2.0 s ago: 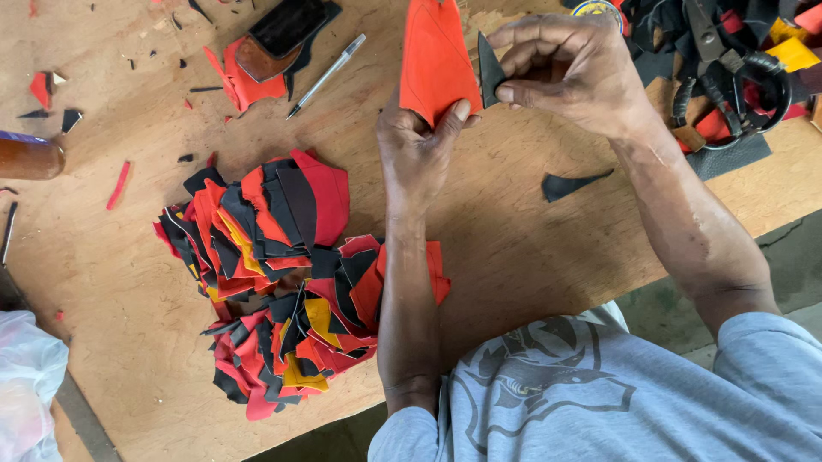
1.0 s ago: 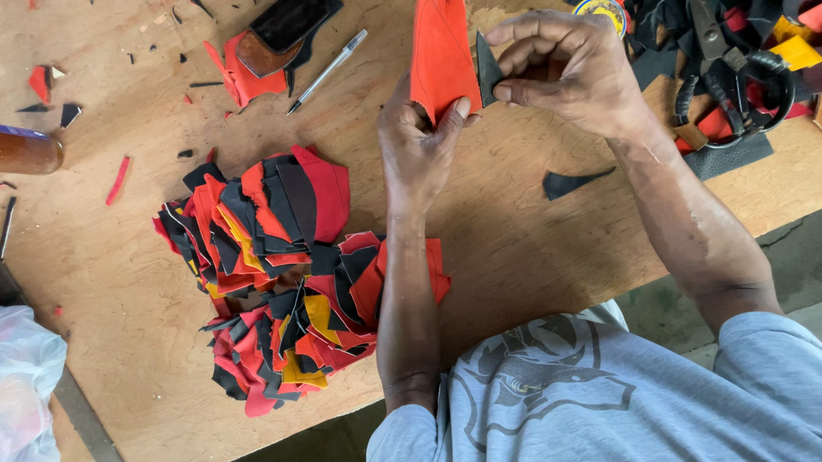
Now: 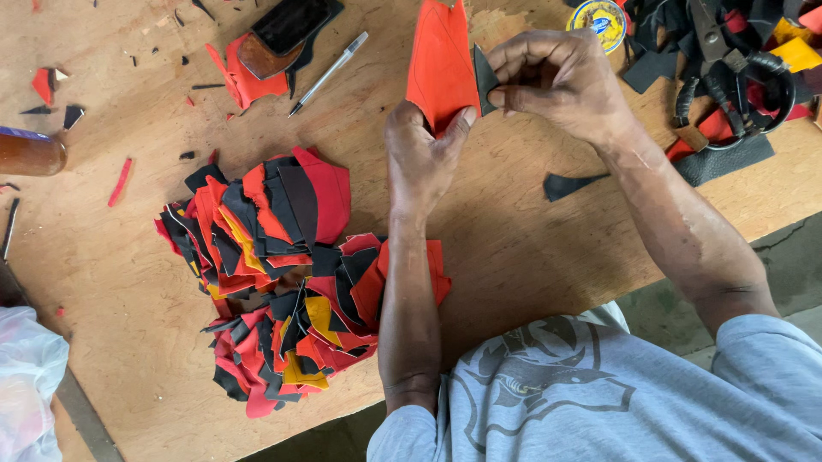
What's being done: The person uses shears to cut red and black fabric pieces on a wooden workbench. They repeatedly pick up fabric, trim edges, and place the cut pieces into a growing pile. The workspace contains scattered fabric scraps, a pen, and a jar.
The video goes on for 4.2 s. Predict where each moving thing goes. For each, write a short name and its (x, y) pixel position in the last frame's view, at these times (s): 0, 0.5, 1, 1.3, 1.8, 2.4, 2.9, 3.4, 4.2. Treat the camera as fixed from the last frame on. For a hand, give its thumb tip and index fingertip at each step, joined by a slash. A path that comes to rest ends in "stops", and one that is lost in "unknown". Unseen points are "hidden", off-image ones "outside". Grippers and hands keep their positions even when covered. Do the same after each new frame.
red leather piece with narrow black triangular patch: (446, 69) (438, 73) (437, 74) (436, 76) (438, 77) (453, 81) (449, 87) (458, 81) (451, 73)
left hand: (475, 111)/(457, 114) (463, 89)/(459, 98) (460, 94)/(448, 130) (461, 96)/(450, 114) (462, 96)/(451, 113) (469, 99)/(461, 80) (464, 102)/(457, 90) (461, 101)/(453, 82) (483, 116)/(474, 103)
right hand: (494, 96)/(488, 68) (488, 97)/(484, 75) (487, 92)/(487, 75) (488, 93)/(486, 75) (488, 95)/(487, 76) (490, 97)/(490, 85) (480, 99)/(484, 94) (483, 98)/(487, 90) (508, 116)/(501, 105)

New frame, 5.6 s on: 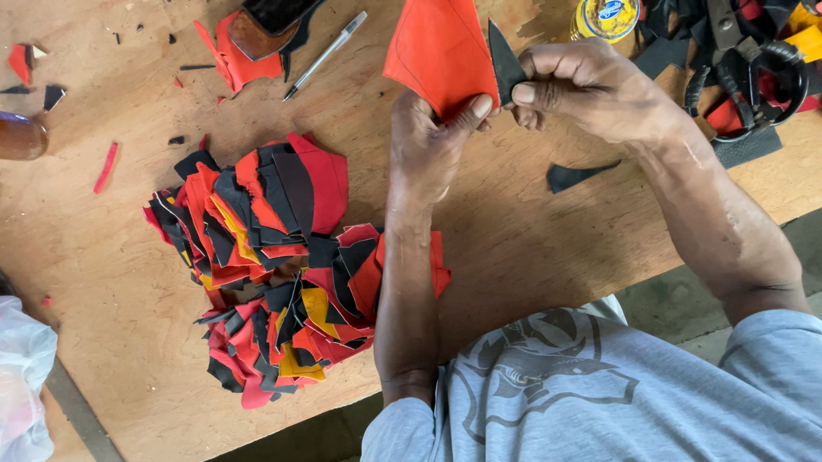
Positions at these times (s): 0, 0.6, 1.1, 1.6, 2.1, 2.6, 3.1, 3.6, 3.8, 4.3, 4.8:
red leather piece with narrow black triangular patch: (450, 54) (458, 50) (459, 57) (475, 57) (466, 63) (468, 70) (470, 71) (470, 71) (472, 80) (466, 86) (461, 83)
left hand: (491, 98)/(485, 92) (484, 88)/(479, 81) (491, 98)/(487, 101) (493, 91)/(495, 86) (501, 105)/(481, 102) (485, 90)/(479, 112) (481, 93)/(480, 102) (479, 86)/(472, 71) (481, 87)/(472, 66) (484, 86)/(475, 67) (474, 84)/(473, 70)
right hand: (517, 93)/(514, 103) (506, 81)/(524, 95) (506, 113)/(515, 97) (508, 103)/(533, 111) (517, 112)/(527, 90) (507, 86)/(519, 83) (506, 91)/(516, 85) (520, 84)/(523, 79) (513, 81)/(519, 74) (505, 86)/(512, 82) (495, 77)/(486, 74)

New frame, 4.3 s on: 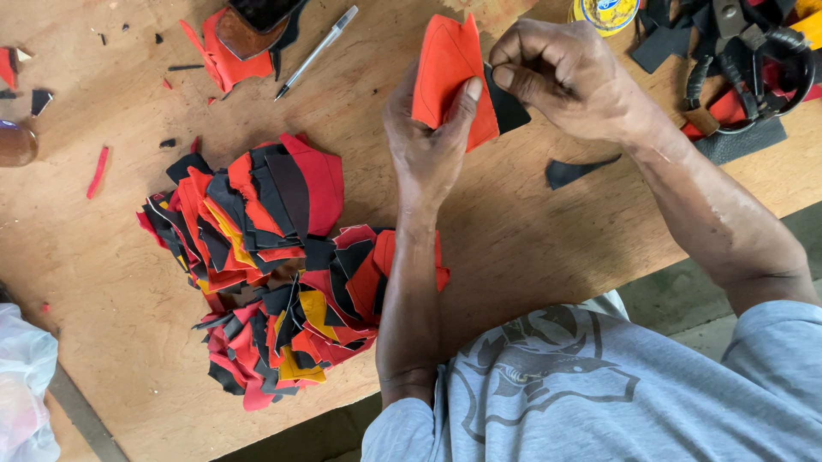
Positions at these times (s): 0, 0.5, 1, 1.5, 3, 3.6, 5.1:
red leather piece with narrow black triangular patch: (457, 80) (453, 76) (442, 72) (439, 80) (503, 125) (503, 124) (283, 175)
left hand: (476, 79)/(466, 60) (465, 77)/(465, 63) (457, 69)/(454, 61) (471, 76)/(445, 61) (480, 101)/(467, 98) (482, 108)/(479, 100) (330, 199)/(286, 175)
right hand: (498, 79)/(505, 74) (487, 69)/(478, 66) (497, 82)/(488, 92) (495, 108)/(492, 95) (508, 82)/(499, 27) (489, 78)/(490, 59) (312, 171)/(286, 162)

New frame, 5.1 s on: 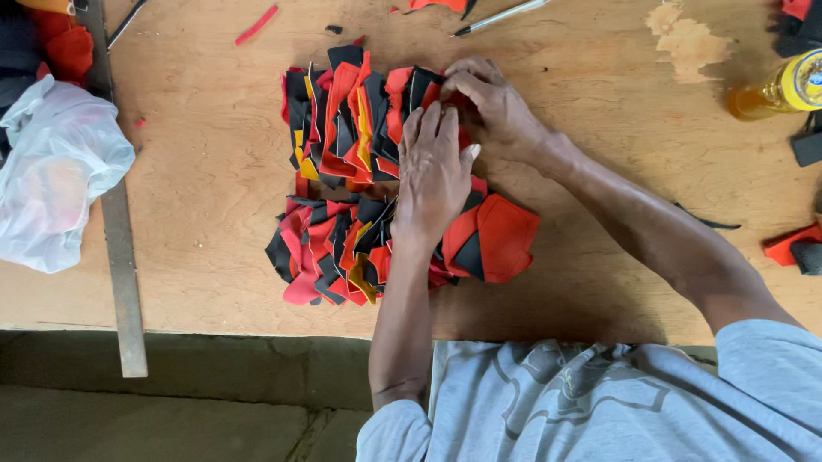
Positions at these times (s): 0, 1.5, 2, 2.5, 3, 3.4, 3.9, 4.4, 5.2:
red leather piece with narrow black triangular patch: (444, 103) (495, 128) stops
stack of red, black and yellow leather pieces: (385, 248) (400, 255) (459, 245) (693, 102) (686, 108) (732, 80) (743, 99) stops
small jar with yellow lid: (786, 87) (786, 87) (786, 87) (786, 87) (786, 87) (786, 87) (786, 87) (786, 87) (751, 55)
wide red leather piece with dark corner patch: (492, 240) (468, 257) (500, 283) (652, 186) (651, 185) (696, 196) (734, 188) stops
left hand: (475, 145)/(451, 103) (398, 282)/(339, 204) (471, 259)/(418, 178) (665, 95)/outside (694, 20)/outside (669, 129)/(733, 77) (755, 200)/(794, 171) (755, 178)/(803, 134) (746, 80)/(737, 7)
right hand: (456, 115)/(446, 93) (480, 285)/(444, 194) (497, 281)/(494, 203) (603, 184)/(754, 83) (607, 169)/(737, 84) (623, 151)/(727, 86) (763, 208)/(816, 170) (821, 217)/outside (755, 205)/(806, 189)

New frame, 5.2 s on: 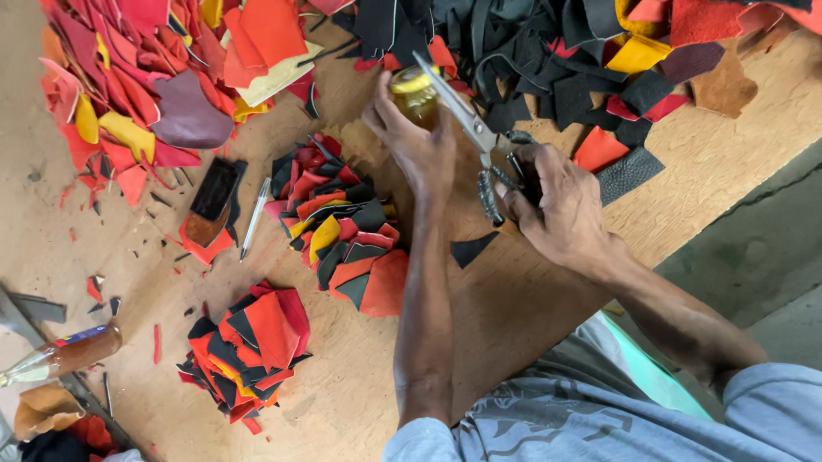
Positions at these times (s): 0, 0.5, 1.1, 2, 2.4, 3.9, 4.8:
large shears with black wrapped handles: (488, 144) (502, 126) (529, 133) (540, 128) (532, 126) (421, 153) (412, 155)
small jar with yellow lid: (415, 95) (443, 90) stops
curved pointed black leather scrap: (470, 249) (470, 249) (494, 201) (520, 184) hidden hidden hidden
wide red leather piece with dark corner patch: (378, 285) (378, 285) (378, 285) (378, 285) (387, 280) (316, 254) (316, 243)
left hand: (444, 95)/(382, 76) (463, 129)/(392, 98) (487, 208)/(479, 202) (491, 235)/(478, 214) (449, 259)/(403, 229) (405, 226)/(354, 212) (375, 215)/(347, 203)
right hand: (507, 189)/(522, 156) (515, 176)/(535, 147) (507, 167)/(536, 145) (528, 159)/(555, 135) (498, 176)/(528, 151) (426, 179)/(444, 159) (415, 181)/(437, 163)

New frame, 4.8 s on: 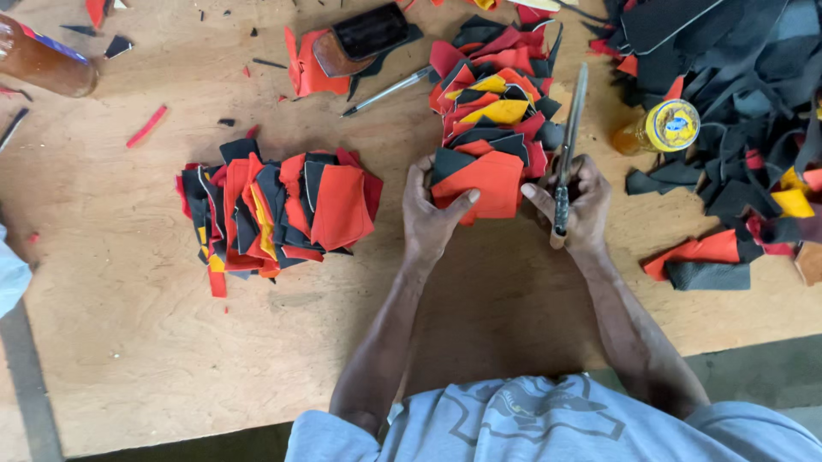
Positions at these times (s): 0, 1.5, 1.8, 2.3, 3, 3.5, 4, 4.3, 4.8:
large shears with black wrapped handles: (565, 167) (550, 203) (556, 186) (551, 183) (556, 180) (553, 183) (566, 187) stops
wide red leather piece with dark corner patch: (479, 184) (524, 109) (531, 78) (524, 91) (513, 116) (501, 123) (529, 142) (528, 144) (526, 154)
left hand: (472, 193)/(446, 166) (500, 107)/(471, 81) (540, 120)/(533, 102) (539, 119)/(530, 108) (529, 142)/(515, 120) (511, 144)/(503, 104) (522, 136)/(515, 76) (523, 141)/(517, 88) (522, 151)/(517, 86)
right hand: (531, 188)/(557, 186) (529, 242)/(525, 227) (527, 220)/(525, 202) (522, 215)/(527, 197) (524, 208)/(527, 206) (533, 212)/(540, 217) (537, 221)/(535, 213) (533, 214)/(533, 212) (539, 219)/(545, 220)

